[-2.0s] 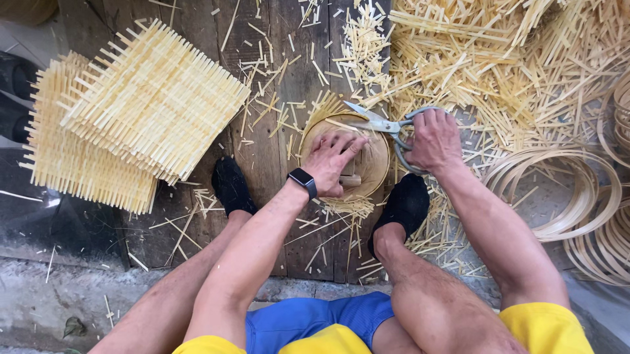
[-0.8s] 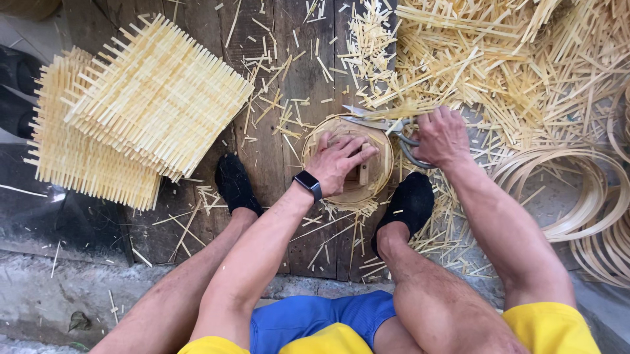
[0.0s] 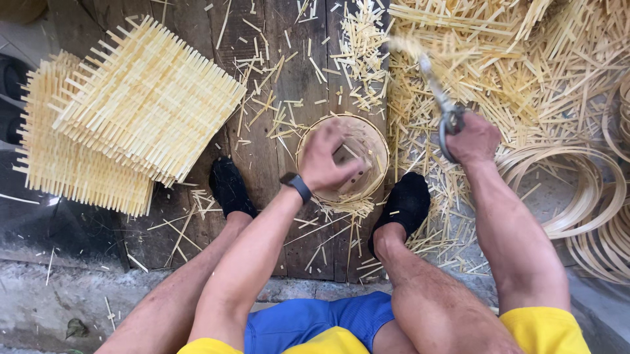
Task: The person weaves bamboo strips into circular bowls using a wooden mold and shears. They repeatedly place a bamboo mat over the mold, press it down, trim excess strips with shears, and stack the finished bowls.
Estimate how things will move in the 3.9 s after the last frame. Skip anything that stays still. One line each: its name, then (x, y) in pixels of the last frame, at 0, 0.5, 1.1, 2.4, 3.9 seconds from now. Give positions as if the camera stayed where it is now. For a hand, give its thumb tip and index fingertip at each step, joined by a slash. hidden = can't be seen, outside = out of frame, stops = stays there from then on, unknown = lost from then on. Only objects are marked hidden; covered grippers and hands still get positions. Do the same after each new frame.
large metal shears: (445, 103) (471, 105) stops
round wooden mold: (345, 157) (355, 167) (350, 165) (380, 141) (339, 133)
round woven bamboo bowl: (343, 158) (354, 165) (350, 165) (364, 129) hidden
left hand: (353, 161)/(349, 127) (363, 120)/(357, 114) (314, 150)/(307, 146) (339, 142)/(341, 123) (214, 130)/(205, 107)
right hand: (448, 126)/(459, 124) (385, 149)/(389, 148) (389, 164)/(389, 162) (377, 167)/(380, 154) (388, 154)/(378, 156)

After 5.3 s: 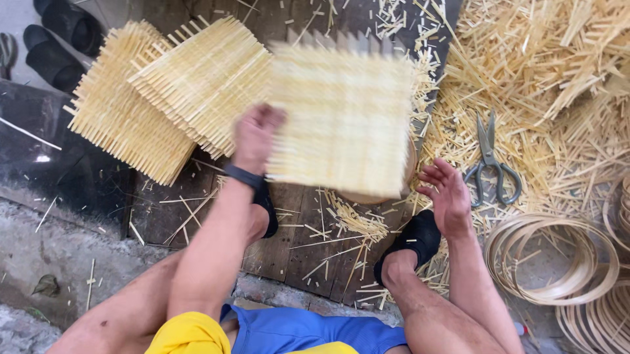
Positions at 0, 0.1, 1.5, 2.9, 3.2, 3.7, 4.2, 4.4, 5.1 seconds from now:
woven bamboo mat: (340, 118) (372, 150) (365, 143) stops
bamboo hoop: hidden hidden (623, 264) (570, 248) (579, 237) (572, 258) outside outside outside
thin bamboo hoop: hidden hidden hidden hidden hidden (554, 249) (543, 237) (531, 239) (500, 172)
left hand: (279, 113)/(279, 113) (321, 138)/(320, 133) (320, 120)/(299, 96) (341, 140)/(335, 125) (343, 132)/(337, 119) (502, 249)/(491, 229) (488, 230)/(490, 233) (482, 240)/(471, 232) (518, 240)/(514, 231)
right hand: (454, 176)/(435, 164) (421, 169)/(428, 163) (565, 276)/(570, 278) (524, 212)/(531, 215) (524, 237)/(522, 237) (529, 272)/(525, 267) (626, 329)/(620, 321) (605, 309)/(609, 300) outside

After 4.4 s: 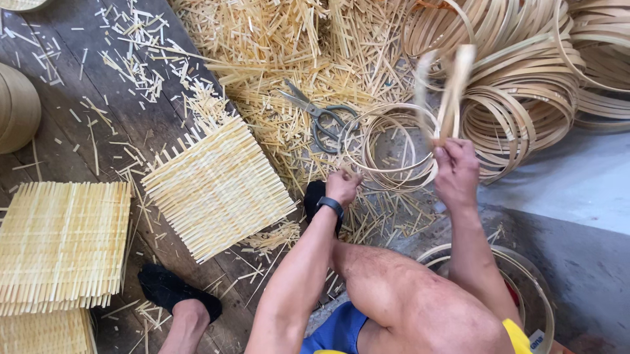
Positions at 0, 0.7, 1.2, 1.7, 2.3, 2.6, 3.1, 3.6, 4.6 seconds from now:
woven bamboo mat: (219, 188) (219, 188) (219, 188) (219, 188) (219, 188) (219, 188) (219, 188) (219, 188) (210, 200)
bamboo hoop: (443, 98) (437, 99) (295, 175) (248, 198) (200, 198) (190, 203) (220, 205) (220, 199) (216, 207)
thin bamboo hoop: (388, 140) (321, 123) stops
left hand: (361, 172)/(354, 173) (346, 165)/(349, 157) (216, 183)/(246, 188) (177, 198)/(185, 221) (143, 235)/(166, 249) (132, 236)/(151, 241) (187, 229)/(179, 224) (188, 226)/(181, 224) (185, 184)/(175, 173)
right hand: (439, 150)/(436, 141) (452, 157)/(443, 155) (357, 129)/(335, 149) (292, 137)/(310, 165) (209, 121)/(232, 151) (212, 150)/(218, 164) (251, 179)/(252, 170) (249, 172)/(252, 165) (227, 262)/(194, 225)

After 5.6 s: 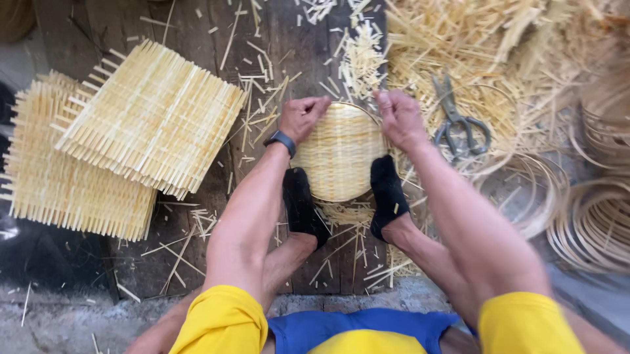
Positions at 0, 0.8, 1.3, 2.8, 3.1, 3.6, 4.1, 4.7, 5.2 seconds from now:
large metal shears: (454, 119) (454, 119) (447, 116) (406, 138) (410, 140) (403, 134) (409, 137) (399, 129) (400, 134)
round wooden mold: hidden (332, 140) (341, 136) (354, 152) (352, 154) (357, 158) (354, 160) stops
woven bamboo mat: (338, 152) (338, 143) (345, 134) (356, 153) (354, 154) (356, 157) (355, 158) stops
left hand: (331, 103)/(328, 100) (338, 169)/(311, 129) (362, 166)/(347, 117) (352, 182)/(367, 132) (339, 183)/(376, 144) (376, 177)/(335, 132) (364, 189)/(351, 128) (378, 169)/(339, 125) (375, 177)/(343, 127)
right hand: (376, 92)/(372, 93) (480, 192)/(486, 190) (434, 151)/(463, 134) (418, 151)/(435, 141) (418, 148)/(435, 141) (415, 149)/(432, 136) (420, 144)/(432, 139) (410, 143)/(425, 128) (419, 140)/(427, 136)

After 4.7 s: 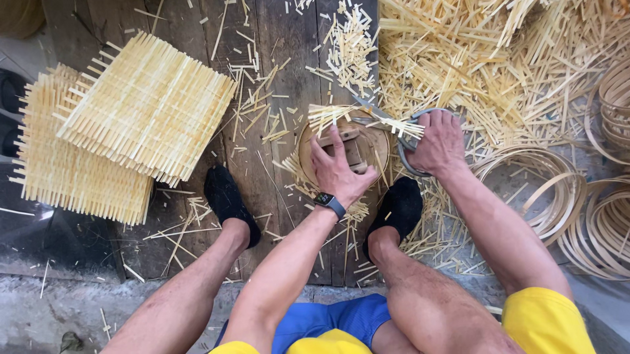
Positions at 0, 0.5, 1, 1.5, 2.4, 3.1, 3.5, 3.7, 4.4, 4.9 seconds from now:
large metal shears: (399, 128) (401, 132) (405, 132) (402, 126) (395, 140) (402, 136) (414, 123) (451, 115) (443, 117) (443, 117)
left hand: (372, 169)/(331, 123) (369, 177)/(336, 125) (348, 192)/(357, 138) (363, 168)/(336, 129) (361, 180)/(355, 141) (355, 184)/(329, 126) (349, 188)/(348, 132) (336, 122)/(320, 106) (309, 126)/(301, 133) (304, 157)/(303, 156)
right hand: (411, 142)/(429, 128) (423, 138)/(432, 135) (418, 138)/(437, 134) (412, 146)/(435, 130) (404, 156)/(425, 145) (421, 142)/(433, 136) (423, 137)/(440, 141) (433, 145)/(468, 132) (382, 170)/(386, 166) (391, 167)/(385, 163)

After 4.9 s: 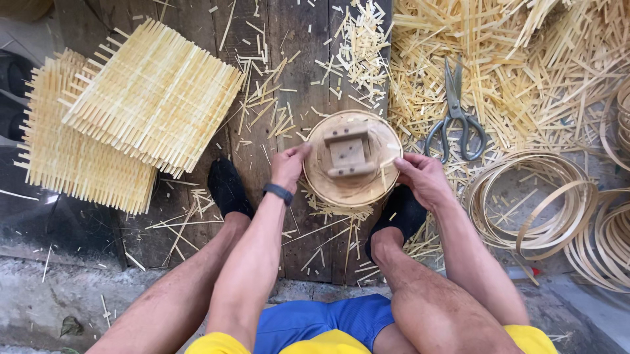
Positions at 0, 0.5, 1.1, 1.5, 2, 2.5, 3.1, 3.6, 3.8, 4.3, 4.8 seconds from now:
round wooden mold: (351, 157) (349, 145) (368, 150) (429, 153) (392, 160) (340, 141) (343, 138) hidden hidden hidden hidden
woven bamboo mat: (351, 157) (348, 147) (333, 130) (314, 114) outside hidden hidden hidden hidden hidden hidden
woven bamboo mat: (154, 96) (154, 96) (154, 96) (154, 96) (154, 96) (154, 96) (129, 66) (344, 129) (341, 131) (335, 123) (335, 123)
bamboo hoop: (556, 220) (556, 220) (556, 220) (556, 220) (556, 220) (556, 220) (556, 220) (556, 220) (556, 220) (598, 224) (590, 123)
left hand: (309, 147)/(308, 146) (324, 167)/(326, 169) (308, 126)/(319, 121) (273, 108)/(274, 110) (351, 112)/(352, 128) (272, 118)/(262, 98) (164, 102)/(159, 83) (312, 162)/(287, 138) (295, 144)/(285, 132) (279, 133)/(253, 119) (383, 147)/(397, 160)
right hand: (396, 160)/(391, 156) (381, 166)/(381, 170) (382, 160)/(381, 136) (459, 163)/(447, 153) (420, 169)/(414, 147) (379, 148)/(372, 138) (402, 156)/(391, 156) (386, 144)/(393, 134) (384, 144)/(390, 136) (547, 203)/(595, 207) (505, 220)/(514, 207)

